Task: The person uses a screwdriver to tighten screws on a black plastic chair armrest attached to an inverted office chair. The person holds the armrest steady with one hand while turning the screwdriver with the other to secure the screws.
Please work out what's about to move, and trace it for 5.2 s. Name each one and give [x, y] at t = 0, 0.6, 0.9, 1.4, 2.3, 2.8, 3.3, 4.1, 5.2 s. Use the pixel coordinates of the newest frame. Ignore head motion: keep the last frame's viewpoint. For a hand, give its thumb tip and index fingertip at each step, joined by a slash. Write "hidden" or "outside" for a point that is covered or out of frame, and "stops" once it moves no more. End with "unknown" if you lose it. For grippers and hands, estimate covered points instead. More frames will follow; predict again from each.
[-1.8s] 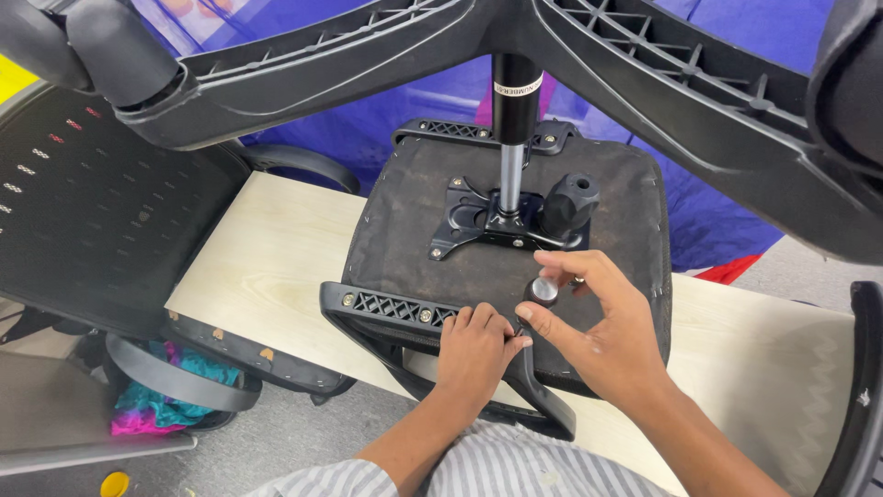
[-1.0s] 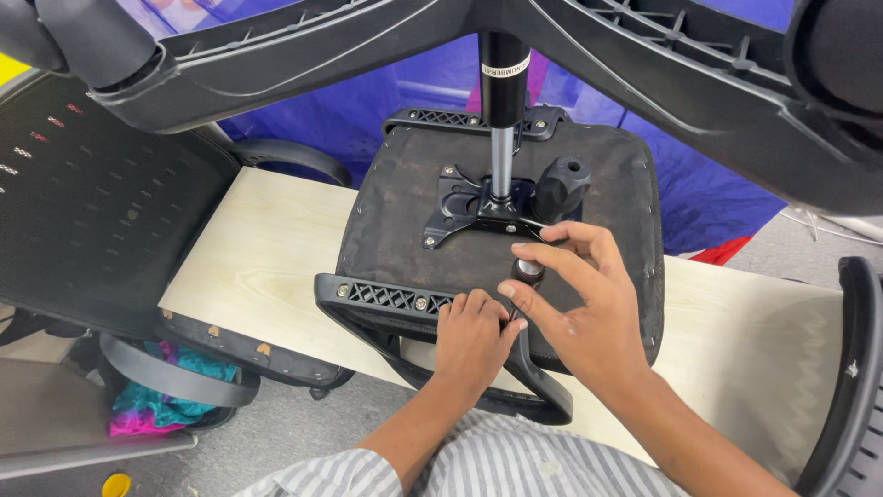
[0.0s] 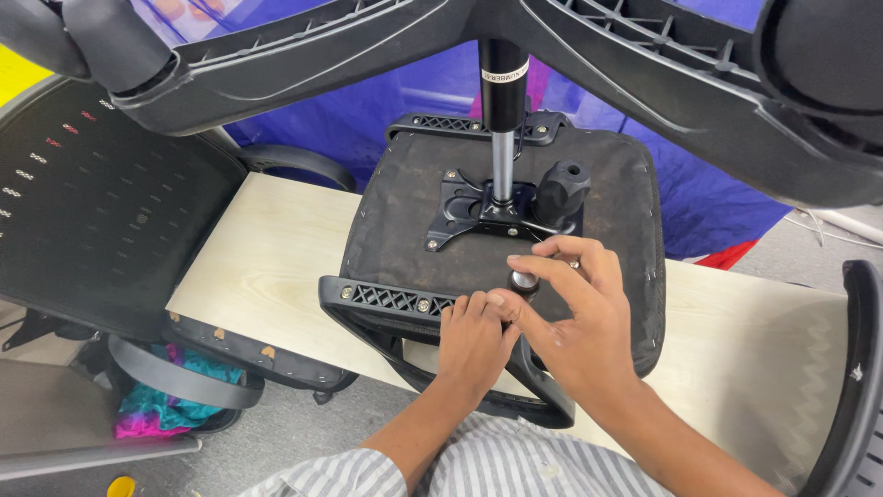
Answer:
red and black screwdriver: [523, 283] [526, 274] [525, 278] [530, 270] [516, 265] [501, 256] [480, 257] [490, 262] [488, 262]
right hand: [496, 302]/[516, 264] [521, 291]/[527, 248] [510, 296]/[519, 260] [508, 280]/[526, 237] [492, 272]/[499, 242] [480, 261]/[482, 234] [467, 267]/[464, 231] [478, 269]/[477, 225] [474, 258]/[471, 223]

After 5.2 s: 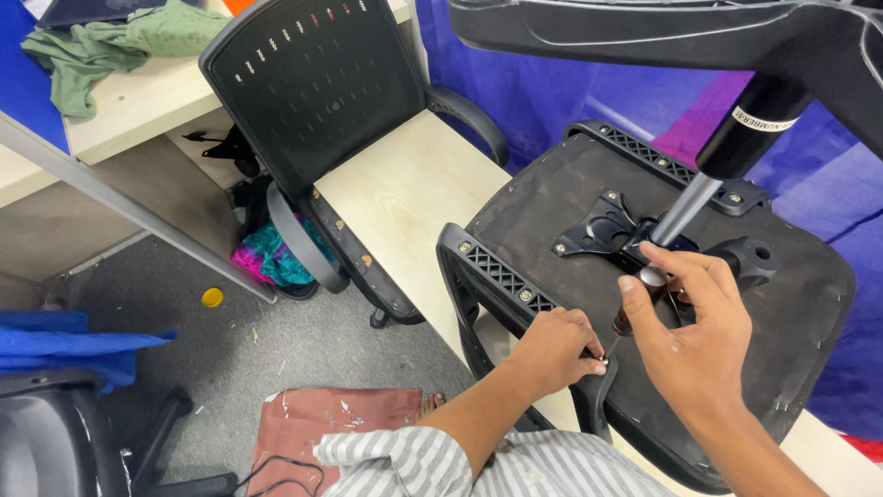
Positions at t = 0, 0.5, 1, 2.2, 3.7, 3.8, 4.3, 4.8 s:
red and black screwdriver: [640, 294] [655, 305] [654, 317] [700, 342] [694, 306] [697, 309] [662, 311] [656, 315]
right hand: [628, 283]/[647, 250] [639, 299]/[656, 271] [671, 303]/[684, 269] [725, 345]/[750, 309] [667, 311]/[690, 277] [680, 309]/[709, 272] [643, 325]/[668, 275] [629, 320]/[649, 291]

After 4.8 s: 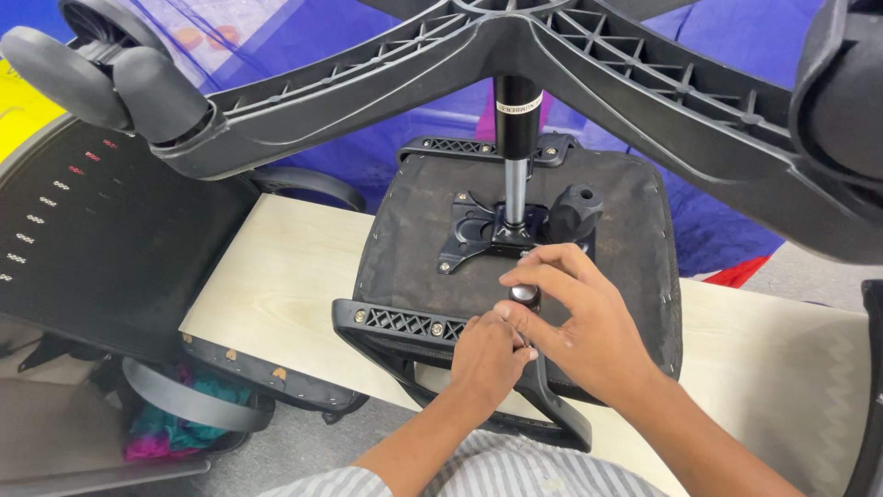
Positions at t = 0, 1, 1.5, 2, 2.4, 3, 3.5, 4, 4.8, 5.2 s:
red and black screwdriver: [524, 297] [524, 289] [524, 291] [521, 286] [516, 290] [524, 291] [587, 290] [680, 415] [783, 496] outside
long metal screw: hidden hidden hidden hidden hidden hidden [518, 342] [586, 333] [728, 384] [840, 451]
left hand: [531, 354]/[517, 351] [539, 353]/[523, 349] [537, 349]/[522, 351] [539, 345]/[517, 345] [544, 351]/[523, 349] [540, 340]/[521, 347] [531, 331]/[516, 342] [576, 339]/[570, 335] [733, 394]/[725, 376] [848, 461]/[841, 439]
right hand: [507, 313]/[508, 280] [505, 303]/[502, 270] [525, 297]/[506, 264] [512, 301]/[498, 265] [501, 301]/[492, 271] [522, 287]/[508, 256] [625, 252]/[627, 225] [608, 339]/[608, 344] [749, 389]/[736, 397] [865, 466]/[844, 468]

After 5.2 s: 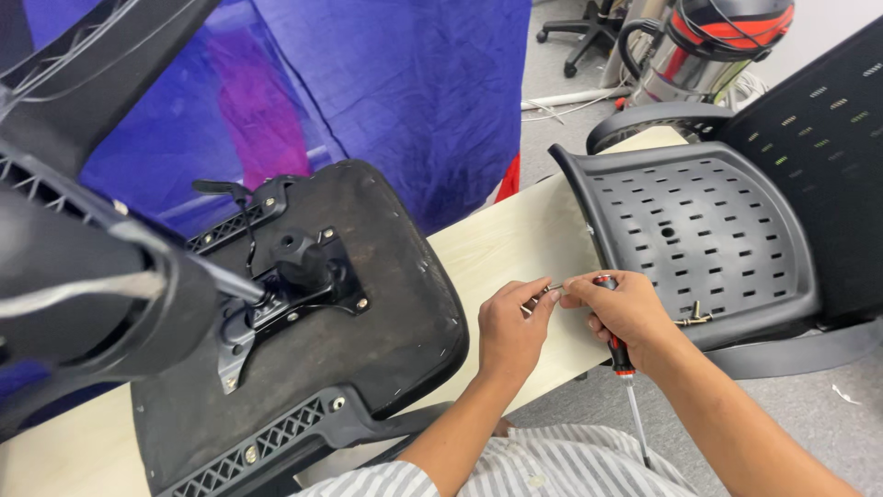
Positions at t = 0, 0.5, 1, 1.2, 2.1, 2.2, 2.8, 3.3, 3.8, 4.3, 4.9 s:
red and black screwdriver: [621, 359] [680, 357] [692, 354] [685, 354] [639, 307] [618, 300] [503, 323] [351, 352] [169, 446] [120, 460] [115, 454]
long metal screw: [555, 289] [635, 279] [664, 278] [660, 282] hidden hidden hidden hidden hidden hidden hidden
left hand: [556, 297]/[549, 281] [629, 286]/[625, 269] [653, 301]/[647, 268] [649, 302]/[643, 271] [611, 262]/[620, 261] [588, 253]/[596, 252] [465, 293]/[468, 274] [304, 334]/[312, 319] [182, 472]/[164, 457] [244, 462]/[202, 471] [236, 463]/[205, 468]
right hand: [573, 285]/[570, 294] [647, 281]/[643, 291] [670, 289]/[665, 291] [664, 293]/[660, 292] [607, 250]/[602, 261] [579, 242]/[581, 249] [458, 282]/[459, 274] [302, 330]/[305, 312] [129, 462]/[127, 425] [101, 471]/[93, 442] [93, 461]/[88, 438]

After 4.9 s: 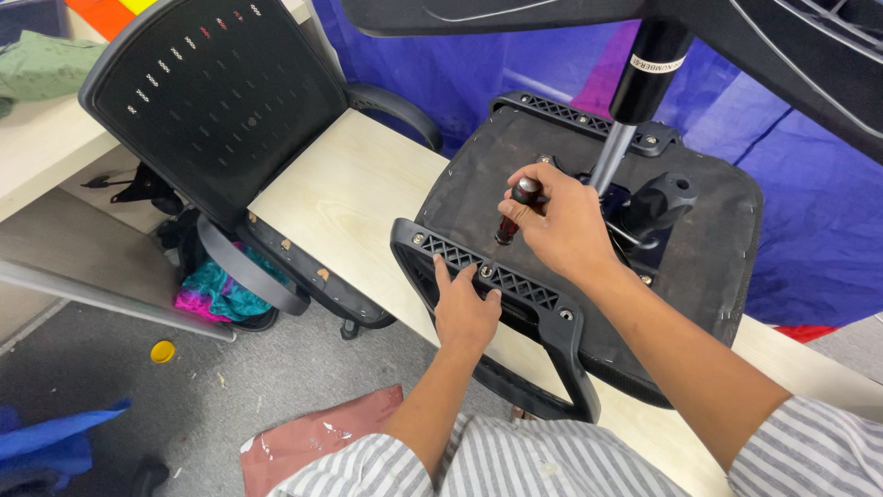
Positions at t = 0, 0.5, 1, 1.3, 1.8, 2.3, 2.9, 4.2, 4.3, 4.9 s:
red and black screwdriver: [512, 217] [514, 219] [506, 221] [504, 219] [505, 223] [506, 225] [503, 235] [506, 243] [506, 243] [495, 244]
left hand: [497, 296]/[472, 269] [495, 297]/[472, 266] [499, 309]/[467, 266] [505, 306]/[469, 261] [508, 295]/[481, 268] [508, 284]/[451, 259] [526, 283]/[514, 292] [521, 285]/[502, 299] stops
right hand: [505, 206]/[515, 190] [504, 207]/[514, 187] [501, 208]/[507, 187] [503, 217]/[498, 197] [504, 218]/[522, 200] [521, 226]/[514, 213] [507, 232]/[526, 221] [513, 238]/[529, 221] [513, 242]/[519, 223] [509, 239]/[503, 225]

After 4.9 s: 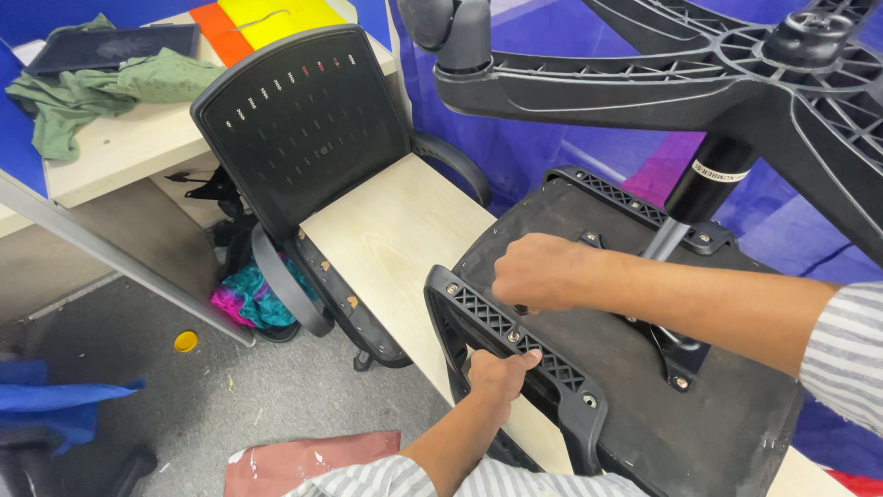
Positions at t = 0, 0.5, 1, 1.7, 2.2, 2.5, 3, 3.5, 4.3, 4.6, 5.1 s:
red and black screwdriver: [520, 309] [536, 301] [535, 297] [516, 294] [524, 295] [523, 284] [526, 287] [528, 294] [533, 283] [542, 282] [542, 287]
left hand: [536, 352]/[514, 364] [552, 357]/[524, 369] [561, 372]/[534, 380] [556, 366]/[517, 376] [560, 367]/[530, 376] [560, 368]/[535, 378] [559, 367]/[529, 376] [558, 368]/[531, 377] [558, 368]/[527, 377] [559, 367]/[529, 376] [558, 372]/[521, 380]
right hand: [536, 308]/[533, 293] [540, 295]/[538, 279] [521, 282]/[554, 290] [530, 304]/[513, 292] [508, 264]/[527, 267] [510, 276]/[519, 246] [526, 293]/[522, 247] [527, 289]/[521, 259] [525, 280]/[524, 263] [530, 280]/[555, 241] [525, 301]/[551, 253]

